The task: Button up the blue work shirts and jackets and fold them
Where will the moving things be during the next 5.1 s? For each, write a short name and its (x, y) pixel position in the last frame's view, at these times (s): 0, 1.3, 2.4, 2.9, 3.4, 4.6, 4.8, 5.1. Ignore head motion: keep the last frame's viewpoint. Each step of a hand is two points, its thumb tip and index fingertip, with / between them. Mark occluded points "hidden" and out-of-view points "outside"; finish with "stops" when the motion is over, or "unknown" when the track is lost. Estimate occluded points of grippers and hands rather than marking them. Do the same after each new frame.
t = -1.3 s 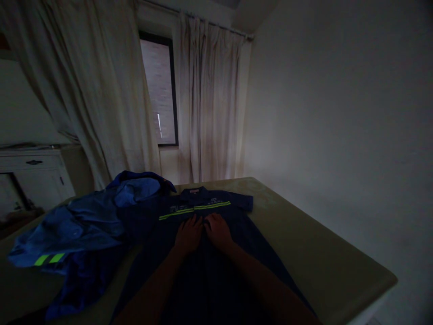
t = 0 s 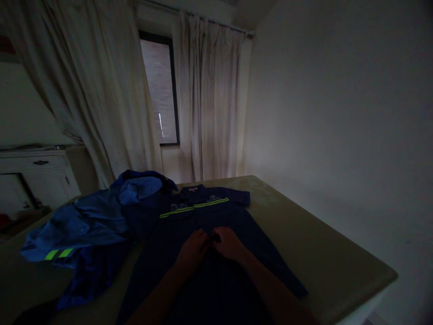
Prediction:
left hand: (207, 243)/(210, 246) (205, 244)/(205, 244) (199, 243)/(206, 242) (215, 281)/(216, 281) (215, 278)/(216, 280) (211, 277)/(214, 278) stops
right hand: (213, 242)/(211, 239) (211, 239)/(209, 239) (214, 276)/(214, 270) (223, 278)/(220, 268) (225, 275)/(224, 272) (223, 267)/(222, 275) (225, 271)/(221, 271) (225, 280)/(220, 274)

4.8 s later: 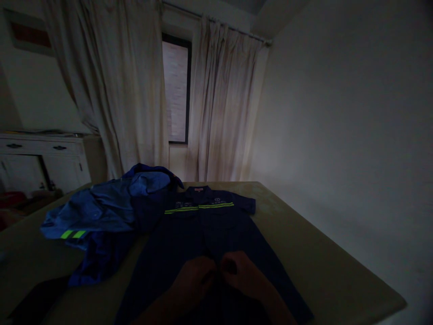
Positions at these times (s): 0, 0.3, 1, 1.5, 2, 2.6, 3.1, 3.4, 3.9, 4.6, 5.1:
navy work shirt with reflective chest stripe: (208, 247) (209, 247) (209, 247) (208, 248) (209, 248) (208, 249) (207, 249) (206, 250) (207, 249) (215, 254) (212, 241)
left hand: (210, 275)/(215, 277) (211, 276)/(216, 280) (213, 279)/(216, 271) (210, 280)/(214, 284) (214, 282)/(213, 276) (207, 273)/(208, 273) (213, 271)/(210, 271) (211, 270)/(211, 273) (201, 253)/(206, 251) (153, 209)/(152, 207) (182, 203)/(184, 202)
right hand: (225, 273)/(221, 273) (224, 281)/(220, 275) (221, 284)/(218, 278) (221, 282)/(217, 278) (220, 273)/(218, 275) (215, 267)/(215, 270) (218, 265)/(217, 267) (217, 263)/(216, 264) (217, 267)/(213, 253) (226, 274)/(222, 247) (232, 202)/(231, 195)

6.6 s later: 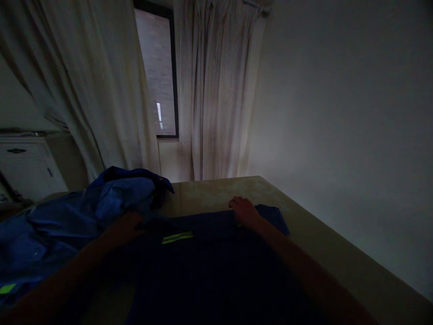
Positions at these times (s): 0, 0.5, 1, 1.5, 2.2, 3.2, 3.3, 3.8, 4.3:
navy work shirt with reflective chest stripe: (216, 271) (218, 289) (229, 292) (228, 290) (225, 281) (229, 286) (228, 287) (230, 297) (227, 294)
left hand: (145, 228)/(144, 224) (145, 217)/(142, 218) (189, 291)/(189, 256) (158, 289)/(173, 281) (191, 241)/(188, 226) (251, 243)/(243, 227) (251, 243)/(242, 226) (249, 245)/(243, 227) (240, 243)/(238, 221)
right hand: (233, 210)/(228, 206) (185, 249)/(179, 237) (203, 220)/(199, 217) (185, 242)/(184, 225) (270, 216)/(277, 216) (279, 215)/(278, 209) (281, 216)/(279, 212) (267, 231)/(263, 232) (250, 240)/(248, 224)

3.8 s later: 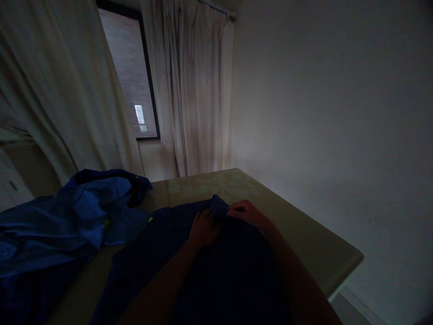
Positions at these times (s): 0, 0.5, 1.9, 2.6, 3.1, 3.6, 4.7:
navy work shirt with reflective chest stripe: (201, 266) (201, 266) (183, 256) (182, 243) (181, 234) (181, 247) (170, 255)
left hand: (220, 224)/(216, 211) (212, 224)/(212, 206) (139, 248)/(144, 227) unknown
right hand: (230, 208)/(229, 211) (221, 219)/(220, 208) (220, 207)/(218, 198) unknown

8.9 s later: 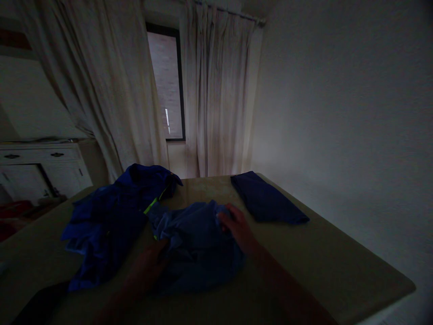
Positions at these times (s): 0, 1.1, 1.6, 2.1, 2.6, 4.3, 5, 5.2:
light blue work shirt with green stripes: (196, 246) (138, 209) (164, 175) (195, 203) (202, 230) (191, 229) (197, 253) (200, 255)
left hand: (171, 254)/(172, 248) (123, 149)/(115, 151) (110, 62)/(127, 53) (105, 140)/(95, 146) (190, 165)/(186, 174) (134, 160)/(137, 157) (177, 289)/(180, 259) (192, 322)/(196, 283)
right hand: (220, 214)/(219, 215) (210, 245)/(203, 241) unknown

